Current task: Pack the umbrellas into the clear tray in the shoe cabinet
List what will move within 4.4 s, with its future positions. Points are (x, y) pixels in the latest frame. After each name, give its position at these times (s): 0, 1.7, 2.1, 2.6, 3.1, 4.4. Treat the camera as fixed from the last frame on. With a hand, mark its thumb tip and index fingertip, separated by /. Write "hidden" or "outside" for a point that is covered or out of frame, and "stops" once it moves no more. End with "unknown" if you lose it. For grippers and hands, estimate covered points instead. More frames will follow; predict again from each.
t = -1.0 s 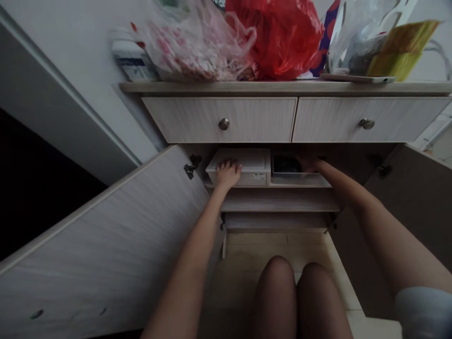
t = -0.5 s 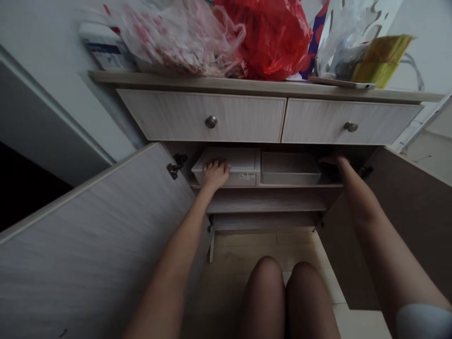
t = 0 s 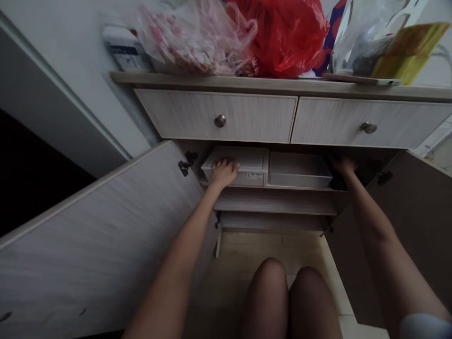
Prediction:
left cabinet door: (117, 254) (152, 254) (208, 240) (232, 209) (231, 199) (231, 202)
right cabinet door: (399, 235) (443, 269) (387, 241) (350, 218) (340, 204) (345, 209)
navy patterned folded umbrella: (338, 172) (351, 182) stops
left hand: (237, 165)/(234, 161) (66, 326)/(82, 306) (210, 276)/(213, 260) (274, 206)/(274, 203) (279, 186)/(278, 187) (269, 178)/(267, 201)
right hand: (328, 157)/(335, 157) outside (389, 275)/(371, 254) (311, 203)/(307, 200) (296, 180)/(295, 179) (311, 181)/(306, 199)

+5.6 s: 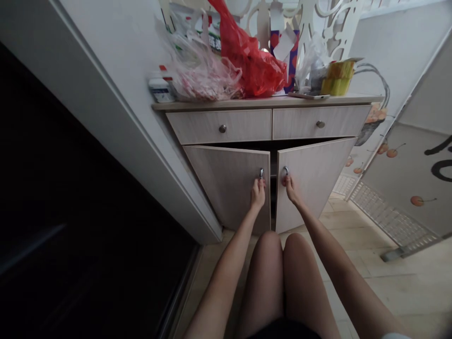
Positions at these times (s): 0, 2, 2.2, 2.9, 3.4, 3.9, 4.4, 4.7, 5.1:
left cabinet door: (233, 186) (157, 217) stops
right cabinet door: (312, 183) (383, 202) stops
clear plastic tray: (285, 162) (285, 162) (285, 162) (285, 161) (287, 164) (289, 185) (287, 220) (285, 225) (285, 223)
left hand: (260, 178)/(265, 184) (102, 270)/(104, 254) (201, 200)/(202, 194) (267, 166)/(269, 168) (267, 168)/(269, 171) (264, 198)/(265, 198) (258, 238)/(262, 238) (259, 242)/(261, 243) (255, 222)/(251, 212)

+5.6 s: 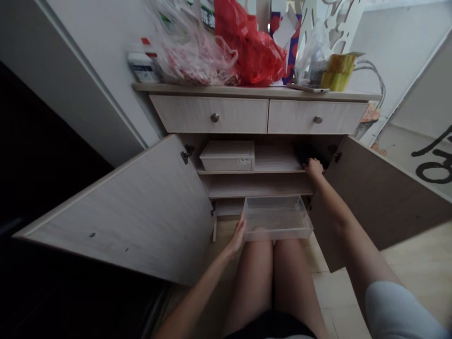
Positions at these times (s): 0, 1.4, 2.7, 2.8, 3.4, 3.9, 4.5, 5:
navy patterned folded umbrella: (304, 155) (279, 204) (274, 206) stops
black patterned folded umbrella: (315, 159) (315, 159) (308, 157) (307, 157) (305, 161) (288, 172) (274, 215) (272, 217)
right hand: (304, 165)/(308, 162) (301, 206)/(296, 201) (310, 168)/(314, 162) (309, 168)/(313, 164) (314, 170)/(315, 167) (302, 182)/(304, 181) (296, 211)/(292, 209) (298, 212)/(291, 210)

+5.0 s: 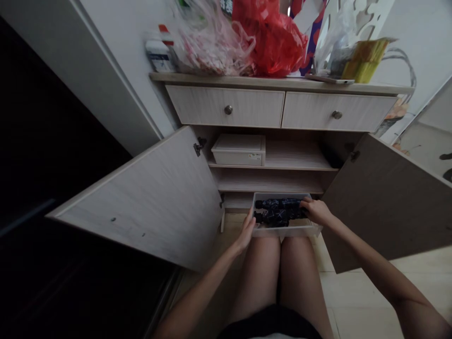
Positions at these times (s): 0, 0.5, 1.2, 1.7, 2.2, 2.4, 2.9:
plain blue folded umbrella: (330, 155) (330, 155) (327, 153) (321, 155) (311, 162) (300, 174) (287, 217)
right hand: (307, 211)/(300, 208) (303, 215)/(299, 208) (328, 167)/(334, 160) (327, 166)/(325, 165) (317, 165)/(317, 164) (319, 181)/(316, 177) (311, 214)/(303, 211)

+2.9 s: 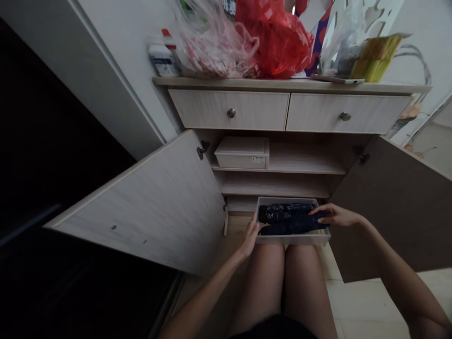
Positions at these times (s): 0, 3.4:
clear plastic tray: (292, 221) (320, 202)
white storage box: (242, 153) (243, 186)
plain blue folded umbrella: (293, 225) (319, 210)
left hand: (258, 222)/(258, 211) (211, 192)/(213, 189)
right hand: (318, 222)/(309, 217) (351, 199)/(337, 202)

